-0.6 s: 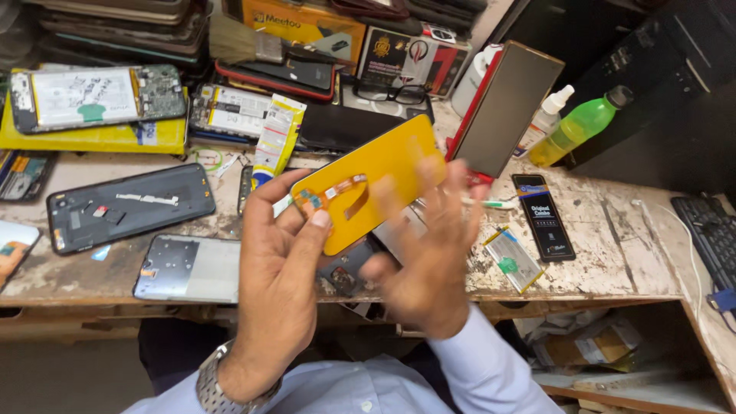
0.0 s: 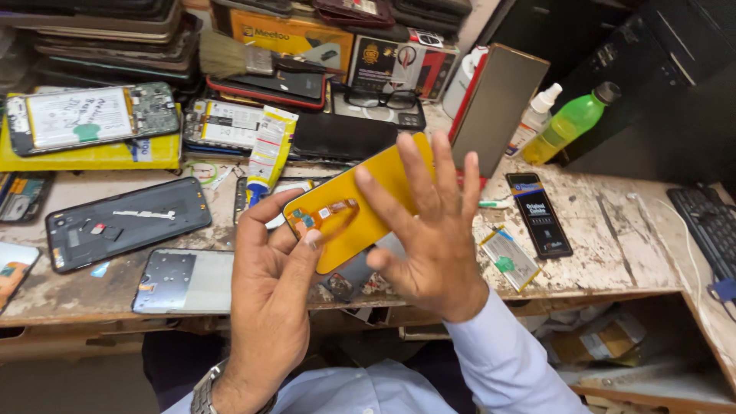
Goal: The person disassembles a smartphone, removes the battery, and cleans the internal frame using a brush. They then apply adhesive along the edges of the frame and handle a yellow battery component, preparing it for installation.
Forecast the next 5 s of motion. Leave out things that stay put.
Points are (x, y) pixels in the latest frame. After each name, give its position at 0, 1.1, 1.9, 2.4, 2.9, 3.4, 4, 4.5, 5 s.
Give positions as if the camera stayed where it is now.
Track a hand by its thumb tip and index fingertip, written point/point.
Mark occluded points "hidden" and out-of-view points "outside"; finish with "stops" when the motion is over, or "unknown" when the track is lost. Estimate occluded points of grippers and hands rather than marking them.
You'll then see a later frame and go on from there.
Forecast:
yellow-backed phone screen with flex cable: (361, 201) (447, 279) (371, 289) (138, 343) (138, 346) (151, 342) (114, 323) (58, 253) (105, 382)
tiny thin black mesh strip: hidden hidden hidden hidden hidden hidden (173, 187) (198, 245) (216, 225)
left hand: (309, 238)/(297, 195) (347, 281)/(364, 253) (307, 342)/(328, 313) (153, 392)/(138, 359) (151, 390)/(135, 352) (164, 390)/(145, 356) (130, 376)/(66, 334) (84, 322)/(58, 277) (130, 406)/(117, 367)
right hand: (388, 234)/(396, 153) (407, 336)/(424, 214) (381, 350)/(332, 257) (185, 201)/(181, 194) (181, 200)/(174, 194) (169, 193)/(164, 184) (181, 191)/(175, 175) (214, 245)/(217, 218) (227, 222)/(209, 221)

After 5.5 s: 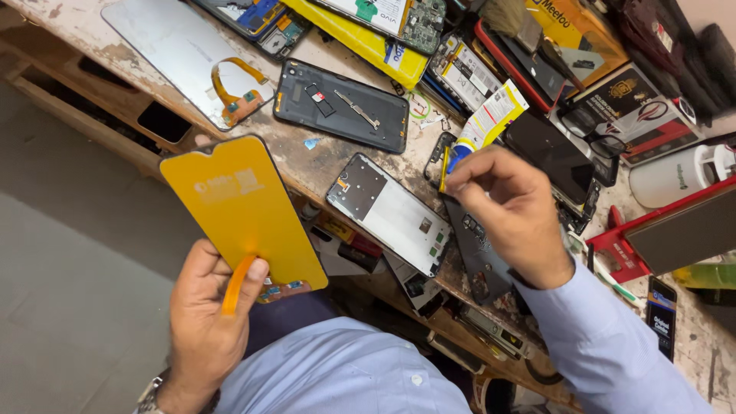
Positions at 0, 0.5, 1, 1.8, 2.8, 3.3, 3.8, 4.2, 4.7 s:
yellow-backed phone screen with flex cable: (245, 221) (334, 263) (316, 241) (347, 196) (359, 221) (341, 213) (339, 210) (340, 206) (331, 200)
tiny thin black mesh strip: (446, 191) (436, 193) (432, 208) (408, 229) (368, 256) (363, 241) (371, 242) (373, 243) (372, 228)
left hand: (258, 266)/(246, 232) (326, 292)/(341, 264) (311, 275)/(326, 246) (334, 244)/(359, 211) (365, 270)/(361, 258) (355, 252)/(359, 246) (354, 251)/(358, 240) (357, 249)/(358, 244) (349, 248)/(347, 236)
right hand: (459, 186)/(457, 182) (443, 196)/(441, 186) (442, 214)/(437, 201) (428, 232)/(455, 211) (379, 257)/(390, 248) (371, 258)/(380, 243) (386, 249)/(387, 238) (389, 248)/(391, 237) (394, 227)/(397, 215)

